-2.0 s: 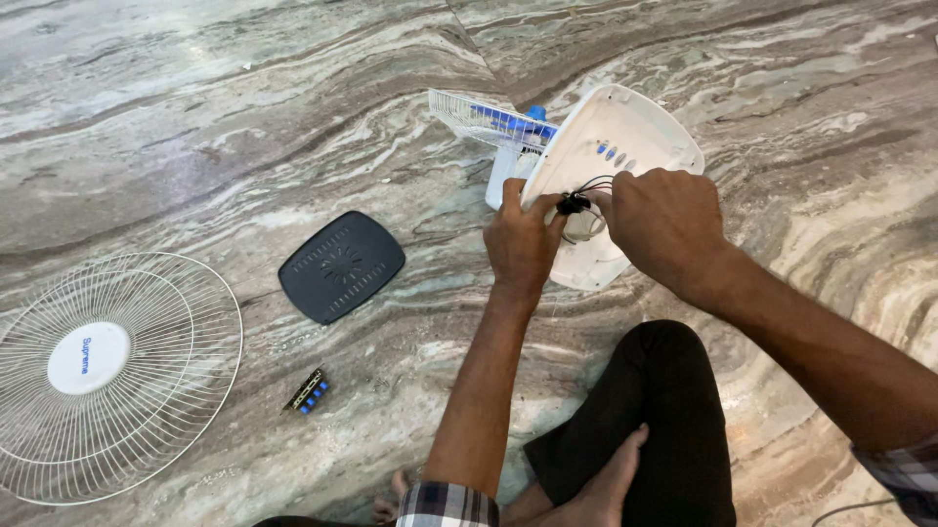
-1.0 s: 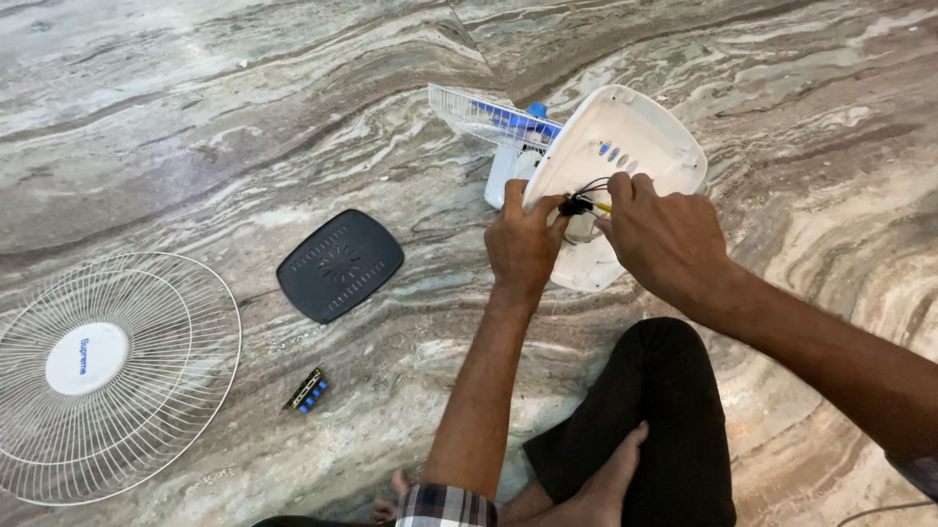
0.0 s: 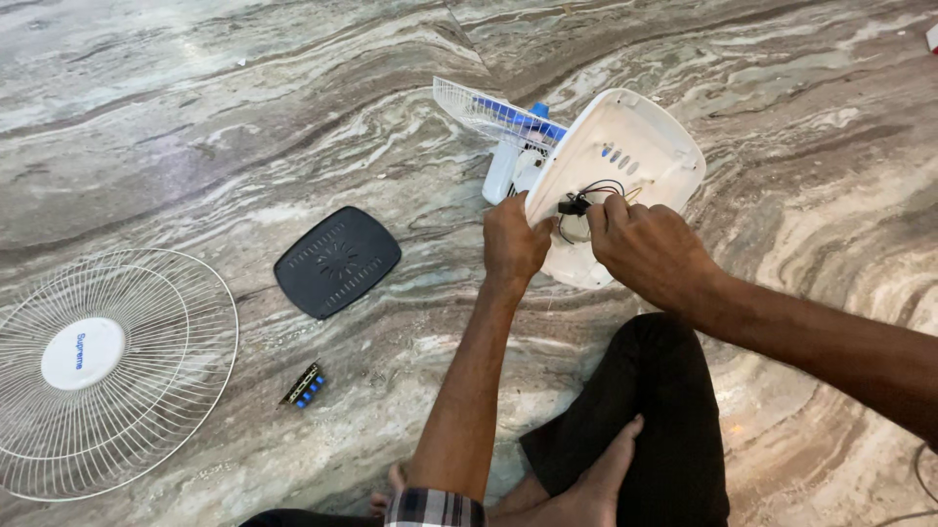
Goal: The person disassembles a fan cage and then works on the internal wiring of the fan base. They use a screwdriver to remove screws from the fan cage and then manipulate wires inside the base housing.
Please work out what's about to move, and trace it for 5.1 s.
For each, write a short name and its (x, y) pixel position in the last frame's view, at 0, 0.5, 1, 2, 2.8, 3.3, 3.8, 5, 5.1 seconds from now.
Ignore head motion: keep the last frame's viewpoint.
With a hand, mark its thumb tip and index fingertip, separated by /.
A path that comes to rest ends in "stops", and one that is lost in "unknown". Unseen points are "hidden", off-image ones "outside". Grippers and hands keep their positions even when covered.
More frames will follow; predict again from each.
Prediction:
white table fan with blue blades: (586, 170) (590, 157) (577, 152) (591, 156) (592, 159) (589, 159) (586, 155) (581, 160) (582, 166)
yellow-handled screwdriver: (616, 203) (635, 200) (615, 192) hidden hidden (612, 200) hidden (600, 198) (603, 207)
left hand: (553, 218)/(542, 200) (575, 208)/(547, 196) (555, 193)/(538, 191) (563, 200)/(547, 199) (564, 201)/(545, 203) (565, 202)/(547, 205) (563, 197)/(546, 200) (557, 206)/(543, 208) (557, 209)/(544, 206)
right hand: (617, 238)/(619, 222) (608, 196)/(624, 201) (610, 203)/(625, 189) (628, 207)/(628, 187) (636, 211)/(641, 197) (613, 205)/(633, 209) (634, 210)/(639, 196) (610, 198)/(627, 222) (610, 196)/(637, 224)

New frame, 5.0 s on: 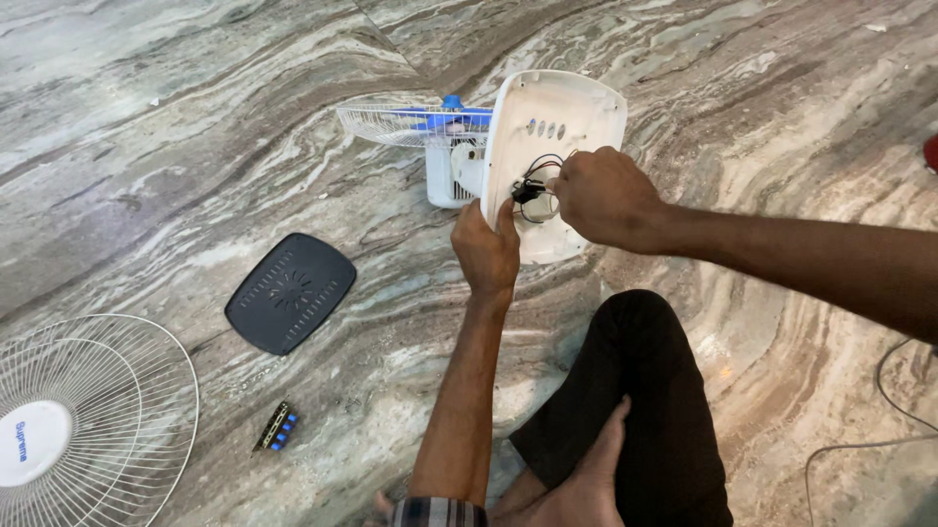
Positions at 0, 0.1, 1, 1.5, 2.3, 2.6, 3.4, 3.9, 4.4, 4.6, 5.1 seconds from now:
white table fan with blue blades: (522, 154) (523, 160) (444, 166) (424, 182) (430, 238) (428, 224) stops
yellow-handled screwdriver: (547, 187) (551, 195) (505, 319) (465, 358) (496, 341) (503, 339) (478, 324) (491, 308) (493, 291) (492, 279) (487, 271)
switch assembly with blue buttons: (277, 427) (277, 427) (277, 427) (277, 427) (277, 427) (317, 411) (409, 374) (461, 341) (459, 311) (455, 289) (448, 273)
left hand: (508, 203)/(495, 206) (508, 205)/(495, 205) (428, 225)/(413, 221) (420, 255)/(406, 253) (434, 316)/(421, 319) (326, 377)/(302, 358) (431, 370)/(404, 354) (467, 341)/(451, 322) (427, 309)/(449, 315) (438, 300)/(436, 292) (433, 282)/(431, 277)
right hand: (556, 187)/(577, 206) (556, 184)/(587, 206) (491, 329)/(521, 332) (459, 374)/(466, 362) (483, 356)/(498, 352) (489, 353)/(503, 349) (456, 341)/(469, 344) (470, 328)/(464, 313) (467, 306)/(473, 307) (467, 286)/(471, 292) (464, 274)/(467, 273)

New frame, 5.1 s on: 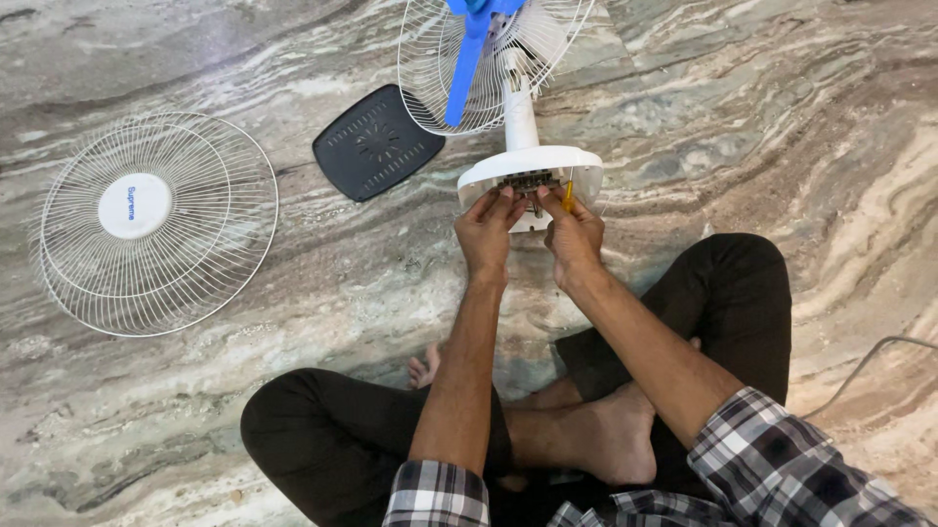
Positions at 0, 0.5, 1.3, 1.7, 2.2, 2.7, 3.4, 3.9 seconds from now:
yellow-handled screwdriver: (569, 195) (566, 189) (580, 187) (583, 188) (581, 191) (581, 189) (582, 188) (547, 245)
left hand: (507, 191)/(507, 186) (506, 189)/(498, 181) (498, 186)/(501, 180) (465, 219)/(460, 232) (403, 275)/(387, 274) (399, 272)/(398, 272) (494, 256)/(489, 253) (405, 274)/(401, 275)
right hand: (543, 191)/(546, 192) (540, 191)/(552, 189) (553, 182)/(558, 176) (553, 185)/(557, 177) (551, 185)/(558, 176) (551, 186)/(556, 179) (548, 188)/(553, 181) (524, 245)/(530, 244)

